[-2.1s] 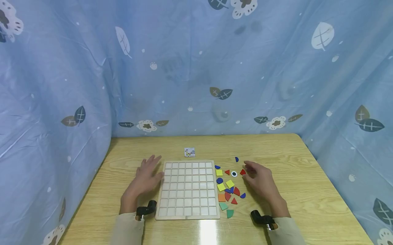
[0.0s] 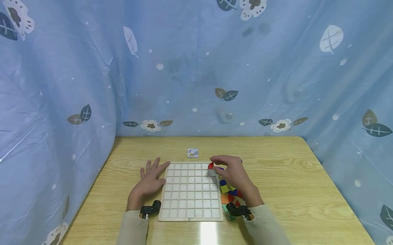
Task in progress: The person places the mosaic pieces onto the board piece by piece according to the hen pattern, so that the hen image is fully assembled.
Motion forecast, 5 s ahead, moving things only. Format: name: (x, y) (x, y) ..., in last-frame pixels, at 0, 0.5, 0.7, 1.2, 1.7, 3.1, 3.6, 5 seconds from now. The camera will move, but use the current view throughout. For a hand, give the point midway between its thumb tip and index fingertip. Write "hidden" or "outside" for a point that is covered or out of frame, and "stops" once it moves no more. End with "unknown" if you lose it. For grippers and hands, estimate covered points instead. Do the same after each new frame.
red quarter-circle piece: (211, 166) (186, 164) (181, 167) (177, 174) stops
right hand: (213, 165) (187, 164) (181, 165) (177, 172) (175, 174) (225, 175) (237, 174) (239, 174)

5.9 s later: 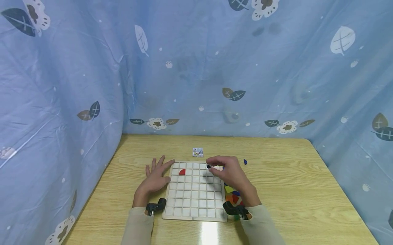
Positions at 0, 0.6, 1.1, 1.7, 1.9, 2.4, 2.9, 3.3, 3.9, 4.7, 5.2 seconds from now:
round white eye piece with black center: (209, 167) (189, 172) (182, 177) stops
right hand: (209, 167) (189, 172) (181, 177) (179, 179) (179, 181) (191, 181) (226, 179) (245, 179) (239, 174) (237, 174) (234, 172)

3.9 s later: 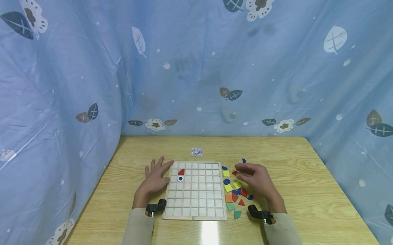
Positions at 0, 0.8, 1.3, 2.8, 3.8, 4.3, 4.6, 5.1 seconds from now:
small red triangle piece: (235, 174) (235, 173) (231, 171) (175, 176) (173, 179) stops
right hand: (237, 173) (236, 173) (233, 171) (174, 176) (170, 182) (176, 182) (195, 183) (230, 184)

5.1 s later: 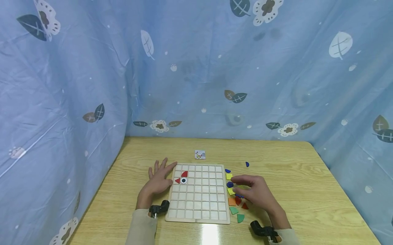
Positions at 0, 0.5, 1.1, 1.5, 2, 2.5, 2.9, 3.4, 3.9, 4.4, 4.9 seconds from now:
yellow square piece: (241, 188) (243, 188) (251, 189) (251, 189) (251, 189) (251, 189) (251, 187) (233, 182) (211, 181) (192, 184) (184, 186)
right hand: (233, 187) (243, 189) (254, 188) (253, 186) (253, 189) (253, 188) (253, 186) (236, 182) (214, 180) (194, 183) (185, 187)

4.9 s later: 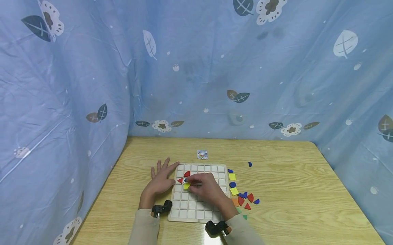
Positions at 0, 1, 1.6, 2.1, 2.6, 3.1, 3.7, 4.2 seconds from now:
yellow square piece: (232, 177) (232, 177) (232, 177) (232, 177) (238, 178) (242, 179) stops
right hand: (187, 187) (186, 189) (217, 181) (234, 178) (239, 181) (248, 179) (244, 178) (244, 179)

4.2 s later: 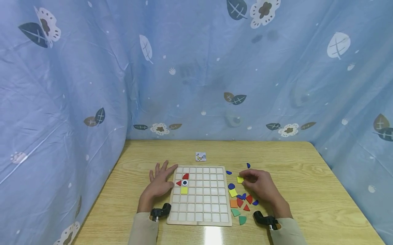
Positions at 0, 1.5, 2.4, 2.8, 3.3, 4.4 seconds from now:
yellow square piece: (241, 180) (220, 184) (187, 197) (183, 198) stops
right hand: (243, 180) (223, 185) (189, 197) (183, 199) (183, 200) (244, 222)

